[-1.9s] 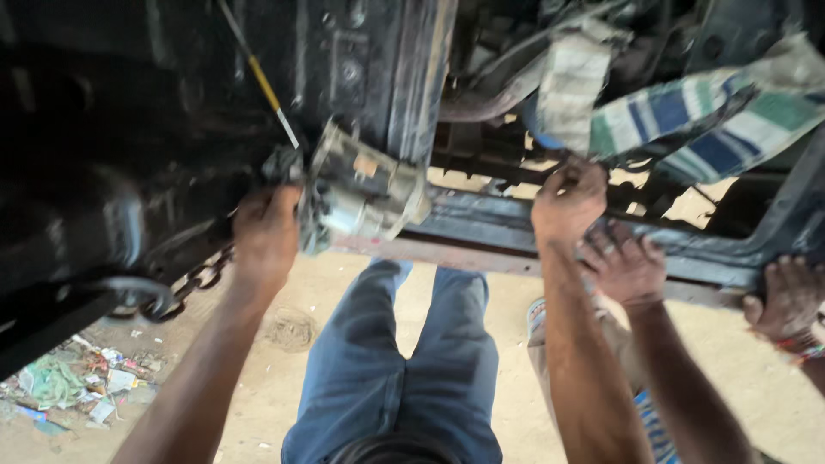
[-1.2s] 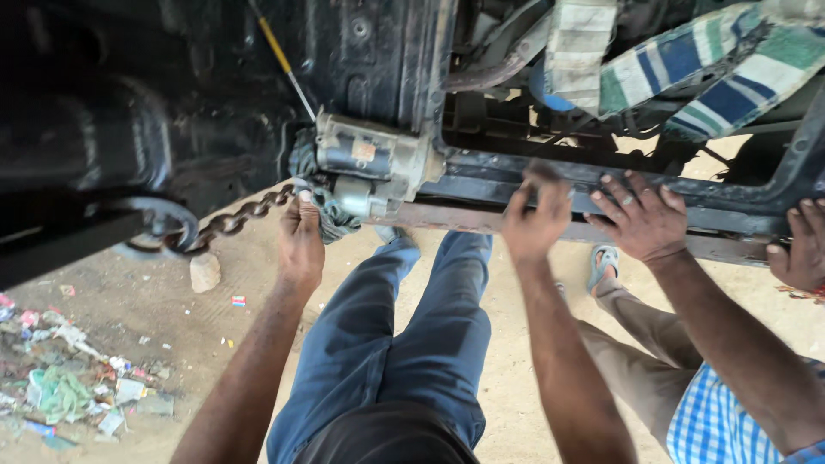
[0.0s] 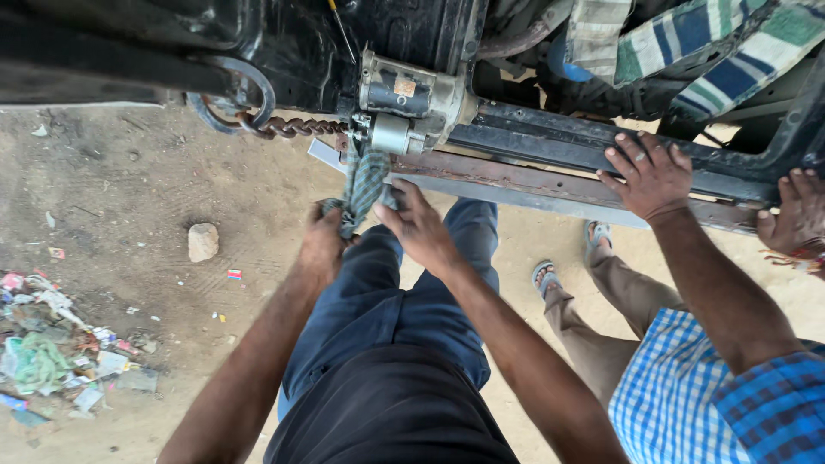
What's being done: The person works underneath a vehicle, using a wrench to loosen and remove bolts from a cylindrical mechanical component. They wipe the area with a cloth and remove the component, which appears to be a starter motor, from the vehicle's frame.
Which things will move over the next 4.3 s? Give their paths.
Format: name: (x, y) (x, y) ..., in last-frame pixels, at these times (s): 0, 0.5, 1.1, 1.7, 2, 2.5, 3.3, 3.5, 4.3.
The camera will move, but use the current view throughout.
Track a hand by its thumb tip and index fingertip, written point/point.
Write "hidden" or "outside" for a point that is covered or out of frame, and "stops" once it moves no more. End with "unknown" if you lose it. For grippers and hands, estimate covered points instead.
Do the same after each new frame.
blue-green checked rag: (361, 187) (292, 178) (351, 150) (350, 160) (313, 254) (173, 256) (165, 243) (152, 252) (268, 254)
left hand: (337, 211)/(340, 203) (317, 198)/(329, 188) (295, 293)/(297, 281) (304, 311)/(309, 296) (300, 256)/(316, 242) (167, 261)/(167, 251) (161, 247)/(168, 246) (149, 252)/(156, 250) (253, 250)/(263, 236)
right hand: (378, 210)/(395, 184) (340, 183)/(323, 155) (392, 178)/(374, 134) (395, 183)/(373, 149) (348, 285)/(341, 238) (404, 135)/(388, 85) (399, 131)/(402, 82) (399, 135)/(404, 84) (446, 348)/(456, 345)

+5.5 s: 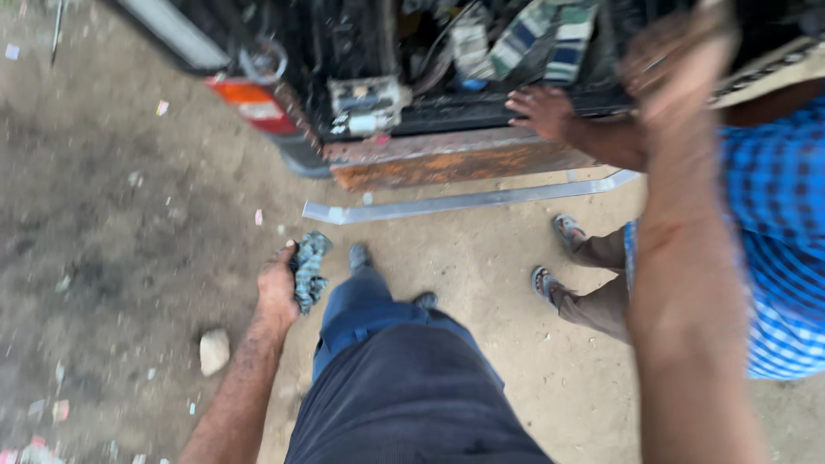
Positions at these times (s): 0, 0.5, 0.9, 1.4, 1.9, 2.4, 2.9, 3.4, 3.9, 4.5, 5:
starter motor: (366, 104) (366, 104) (366, 104) (366, 104) (366, 104) (366, 104) (366, 104) (366, 104) (366, 104) (381, 72) (354, 115)
blue-green checked rag: (308, 269) (260, 360) (289, 413) (349, 445) (350, 431) (349, 397) (352, 256) (353, 185) (354, 156) (380, 126) (360, 165)
left hand: (291, 243)/(306, 250) (237, 351)/(238, 339) (271, 404)/(274, 392) (342, 427)/(329, 416) (337, 418)/(335, 407) (322, 399)/(332, 382) (331, 253)/(342, 242) (333, 183)/(341, 176) (340, 157)/(344, 145) (377, 128)/(368, 122) (358, 161)/(357, 165)
right hand: (718, 21)/(682, 26) (531, 70)/(505, 73) (493, 99)/(468, 102) (457, 109)/(440, 84) (478, 87)/(460, 60) (579, 307)/(580, 307) (563, 282)/(553, 284) (556, 303)/(550, 293) (582, 229)/(578, 230) (579, 140)/(568, 145) (585, 63)/(594, 58)

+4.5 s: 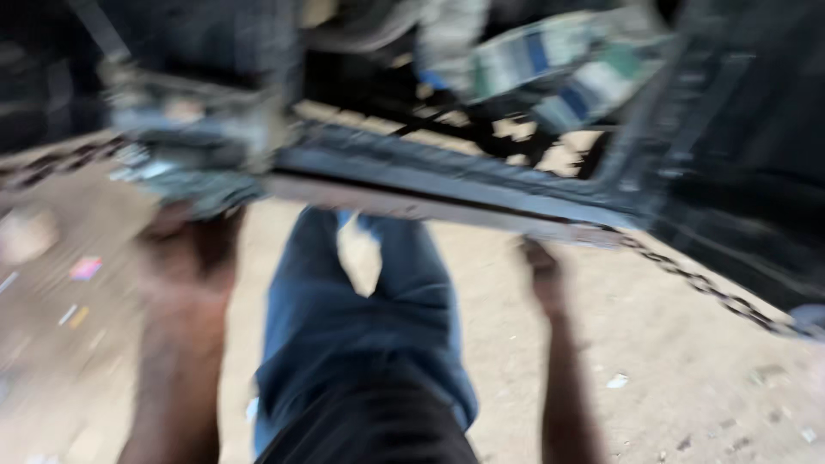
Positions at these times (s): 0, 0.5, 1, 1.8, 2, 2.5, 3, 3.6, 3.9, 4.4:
starter motor: (193, 122) (145, 160) (221, 125) (188, 145) (173, 119) (178, 121) (186, 129) (157, 119) (165, 101) (165, 118)
blue-green checked rag: (200, 186) (164, 206) (201, 185) (169, 198) (165, 180) (173, 180) (175, 189) (125, 162) (180, 104) (148, 81)
silver ring wrench: hidden hidden hidden (697, 69) (703, 51) (692, 84) (725, 111) (561, 98) (446, 144) (248, 141)
left hand: (181, 202)/(180, 161) (156, 207)/(165, 194) (191, 201)/(210, 216) (168, 182)/(174, 171) (150, 188)/(154, 173) (143, 165)/(160, 154) (162, 149)/(173, 144) (159, 146)/(147, 134) (182, 158)/(141, 111) (119, 94)/(99, 81)
right hand: (537, 246)/(525, 233) (640, 125)/(657, 124) (679, 161)/(698, 160) (646, 125)/(656, 139) (655, 107)/(675, 105) (656, 111)/(677, 115) (693, 142)/(680, 136) (557, 129)/(548, 122) (471, 179)/(466, 162) (268, 161)/(254, 124)

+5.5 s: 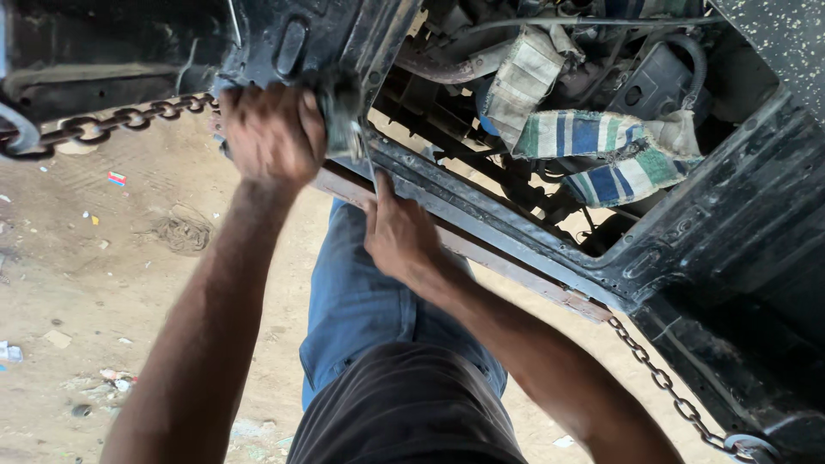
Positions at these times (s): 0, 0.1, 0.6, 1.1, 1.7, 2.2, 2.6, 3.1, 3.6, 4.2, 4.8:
starter motor: (316, 122) (315, 121) (302, 137) (307, 124) (291, 121) (291, 121) (291, 121) (291, 121) (291, 121) (291, 121) (292, 114)
blue-green checked rag: (330, 98) (328, 91) (303, 78) (283, 70) (219, 70) (212, 155) (238, 187) (235, 194) (234, 199) (243, 198) (267, 70)
silver ring wrench: (376, 183) (379, 172) (387, 132) (356, 74) outside stops
left hand: (293, 93)/(295, 98) (288, 75)/(292, 91) (262, 54)/(268, 76) (247, 64)/(250, 74) (178, 100)/(189, 106) (173, 179)/(184, 181) (202, 202)/(212, 207) (197, 210)/(207, 212) (198, 212)/(210, 213) (205, 210)/(218, 212) (239, 85)/(231, 68)
right hand: (370, 208)/(383, 179) (369, 196)/(381, 163) (386, 140)/(388, 118) outside (358, 116)/(360, 114) (362, 128)/(363, 117) (356, 116)/(359, 109) (370, 103)/(374, 97) (356, 101)/(356, 103) (346, 109)/(350, 98) (347, 94)/(352, 90)

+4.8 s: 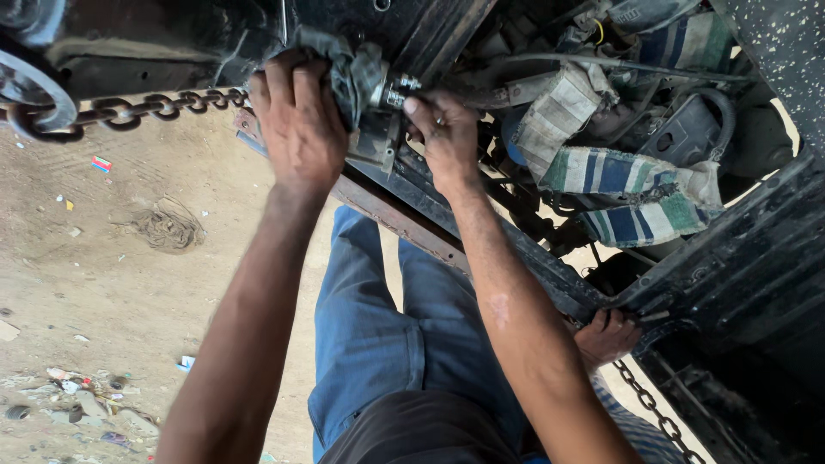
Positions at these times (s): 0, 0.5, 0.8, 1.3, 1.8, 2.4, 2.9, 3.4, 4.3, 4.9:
starter motor: (358, 116) (357, 101) (359, 103) (358, 116) (355, 108) (353, 107) (352, 105) stops
blue-green checked rag: (348, 72) (351, 57) (356, 58) (354, 68) (356, 62) (352, 59) (352, 56) (349, 52) stops
left hand: (319, 81)/(315, 63) (322, 72)/(323, 58) (324, 67)/(325, 61) (325, 71)/(326, 57) (325, 66)/(323, 52) (324, 62)/(317, 46) (320, 62)/(315, 46) (321, 59)/(316, 44) stops
right hand: (407, 106)/(411, 103) (418, 112)/(424, 90) (405, 102)/(410, 93) (404, 120)/(407, 112) (418, 112)/(425, 112) (434, 112)/(429, 107) (416, 111)/(414, 106) (413, 104)/(410, 100) (411, 99)/(412, 104) (424, 124)/(419, 104)

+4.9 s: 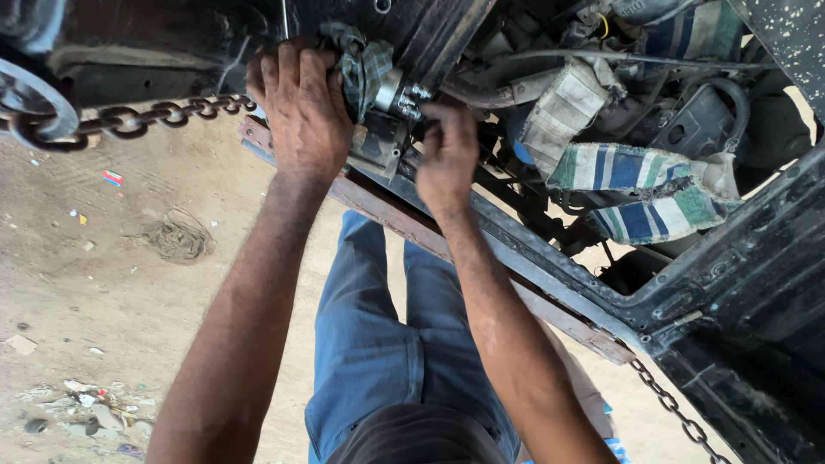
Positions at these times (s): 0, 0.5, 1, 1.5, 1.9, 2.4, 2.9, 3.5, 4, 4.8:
starter motor: (365, 113) (366, 120) (366, 107) (366, 107) (366, 107) (355, 102) (364, 115) (349, 111) (355, 138) (338, 155)
blue-green checked rag: (361, 64) (364, 73) (327, 76) (383, 250) (346, 221) (331, 24) (367, 12) (403, 100) (398, 130) (335, 180)
left hand: (334, 71)/(327, 62) (337, 83)/(331, 68) (296, 110)/(299, 106) (377, 297)/(400, 270) (322, 218)/(367, 214) (403, 114)/(404, 81) (392, 126)/(399, 70) (371, 113)/(391, 99) (373, 154)/(400, 109) (307, 234)/(362, 229)
right hand: (434, 132)/(429, 113) (436, 151)/(426, 117) (457, 161)/(457, 138) (408, 235)/(397, 242) (334, 265)/(345, 219) (493, 238)/(492, 226) (516, 286)/(520, 274) (528, 281)/(529, 272) (557, 283)/(566, 273) (563, 278)/(572, 268)

